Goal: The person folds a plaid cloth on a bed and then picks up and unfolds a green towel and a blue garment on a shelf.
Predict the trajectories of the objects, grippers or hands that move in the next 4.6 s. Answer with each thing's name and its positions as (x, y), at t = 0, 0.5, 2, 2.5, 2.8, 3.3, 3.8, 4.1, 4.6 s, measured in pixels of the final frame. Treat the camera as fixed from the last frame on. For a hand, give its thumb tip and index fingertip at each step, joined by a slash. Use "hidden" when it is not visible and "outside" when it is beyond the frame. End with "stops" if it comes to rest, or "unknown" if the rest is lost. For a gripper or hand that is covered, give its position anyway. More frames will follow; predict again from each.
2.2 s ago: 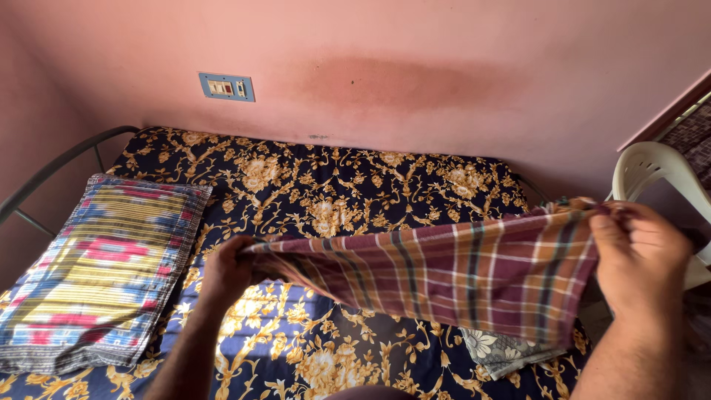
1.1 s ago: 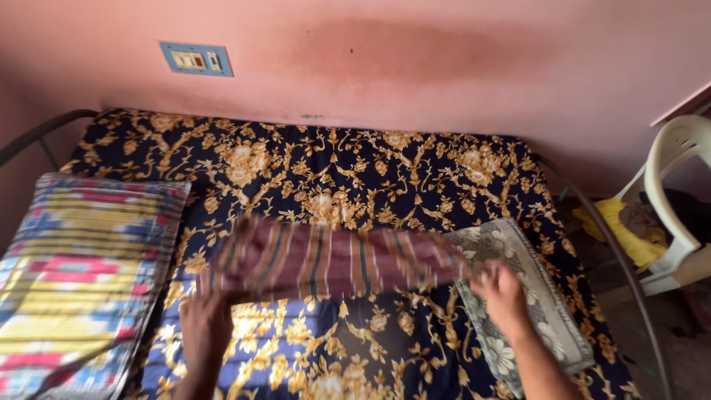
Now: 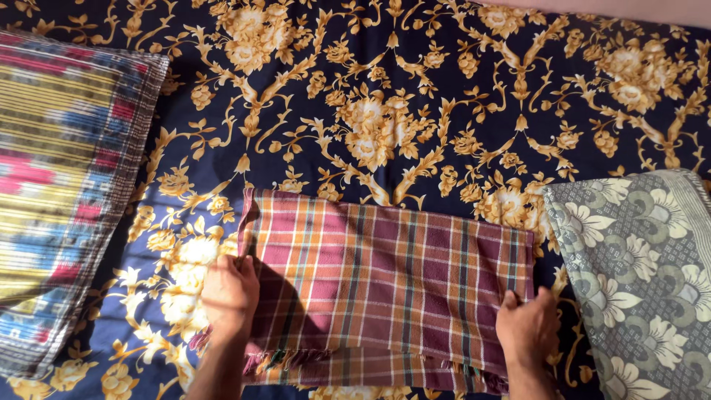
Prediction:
maroon and orange plaid cloth: (378, 291) (381, 293) (378, 298) (378, 300) (380, 300) (374, 309) (370, 315) (368, 305) (368, 305)
left hand: (250, 256)/(238, 267) (221, 280)/(211, 287) (209, 301)/(217, 302) (234, 316)/(236, 317) (246, 294)/(242, 298) (214, 333)/(216, 328) (210, 359)/(198, 364) (274, 339)/(249, 309) (304, 244)/(287, 213)
right hand: (509, 293)/(543, 293) (536, 327)/(546, 332) (546, 354)/(542, 343) (555, 345)/(553, 333) (562, 334)/(558, 325) (583, 374)/(577, 360) outside (438, 353)/(450, 311) (386, 263)/(405, 227)

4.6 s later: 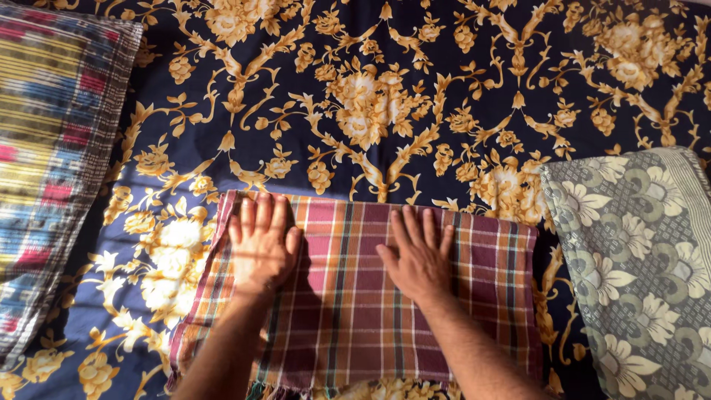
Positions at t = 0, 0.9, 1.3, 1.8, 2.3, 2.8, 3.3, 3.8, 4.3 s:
left hand: (295, 228)/(277, 196) (229, 183)/(225, 190) (206, 179)/(203, 185) (359, 274)/(344, 237) (246, 277)/(226, 247) (246, 277)/(224, 248) (251, 281)/(231, 248) (335, 232)/(326, 194) (275, 203)/(253, 171)
right hand: (380, 247)/(399, 210) (468, 235)/(500, 214) (466, 236)/(498, 215) (426, 249)/(455, 228) (459, 305)/(495, 284) (467, 310)/(499, 291) (471, 311)/(502, 292) stops

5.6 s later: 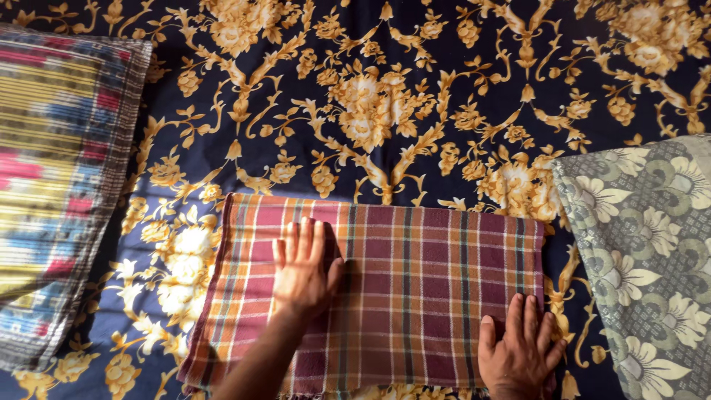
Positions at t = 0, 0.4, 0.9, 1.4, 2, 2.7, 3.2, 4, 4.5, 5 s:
left hand: (340, 257)/(315, 220) (348, 255)/(324, 220) (344, 255)/(322, 216) (343, 254)/(320, 216) (343, 252)/(321, 215) (343, 252)/(321, 215) (343, 250)/(320, 213) (335, 334)/(322, 288) (316, 333)/(301, 282) (268, 343)/(286, 325)
right hand: (488, 317)/(522, 296) (495, 317)/(528, 295) (350, 250)/(349, 221) (416, 235)/(438, 201) (491, 245)/(525, 219) (489, 245)/(522, 220) (370, 307)/(397, 268) (371, 306)/(400, 269) (372, 309)/(398, 269) (414, 384)/(415, 331)

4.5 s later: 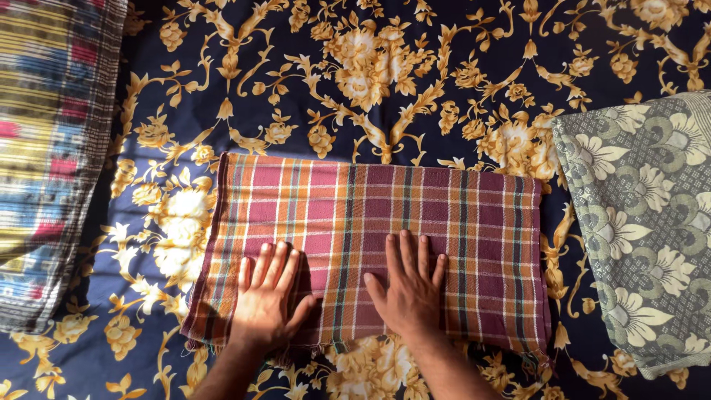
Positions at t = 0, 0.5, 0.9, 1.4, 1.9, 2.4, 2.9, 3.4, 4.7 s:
left hand: (313, 298)/(297, 249) (266, 309)/(283, 291) (261, 320)/(268, 292) (255, 294)/(262, 279) (242, 318)/(252, 299) (226, 330)/(240, 303) (355, 291)/(342, 252) (276, 260)/(248, 227) (225, 154)/(218, 167)
right hand: (369, 275)/(394, 237) (410, 345)/(411, 295) (419, 320)/(411, 302) (422, 317)/(420, 299) (420, 332)/(419, 290) (421, 334)/(420, 291) (372, 292)/(386, 252) (474, 276)/(510, 248) (483, 277)/(513, 255)

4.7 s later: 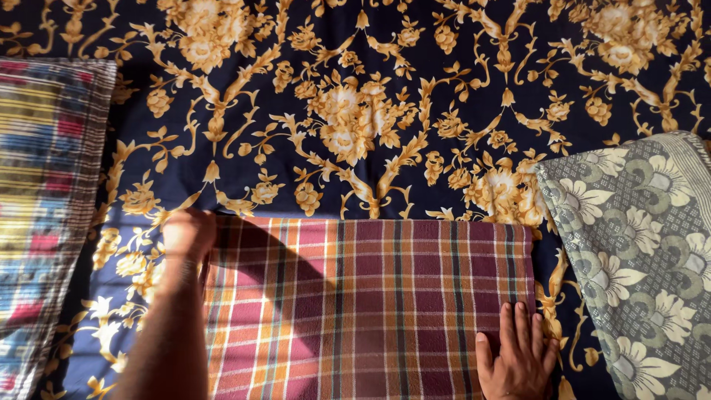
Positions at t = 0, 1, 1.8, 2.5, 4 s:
left hand: (204, 208)/(197, 222) (319, 247)/(322, 225) (348, 319)/(332, 278) (324, 290)/(303, 249) (240, 243)/(214, 219)
right hand: (481, 332)/(509, 306) (483, 334)/(510, 305) (475, 331)/(511, 306) (384, 264)/(406, 225) (386, 263)/(409, 225)

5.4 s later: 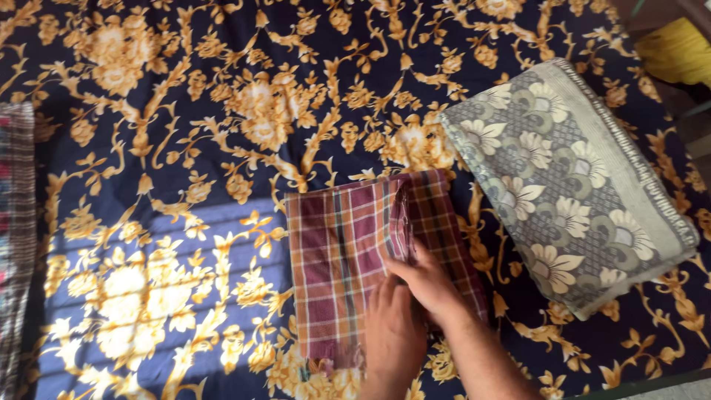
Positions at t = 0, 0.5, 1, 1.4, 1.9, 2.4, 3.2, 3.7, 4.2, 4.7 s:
left hand: (410, 301)/(405, 292) (467, 321)/(460, 291) (447, 328)/(433, 303) (390, 317)/(377, 296) (374, 300)/(346, 271) (373, 296)/(344, 267) (353, 227)/(334, 198) (353, 227)/(332, 198) (354, 259)/(338, 232) (347, 306)/(337, 299)
right hand: (392, 264)/(403, 241) (454, 245)/(452, 224) (461, 290)/(468, 278) (467, 281)/(486, 257) (375, 286)/(386, 246) (430, 252)/(452, 220) (392, 204)/(409, 174) (399, 236)/(420, 203) (435, 289)/(457, 257) (437, 290)/(473, 257)

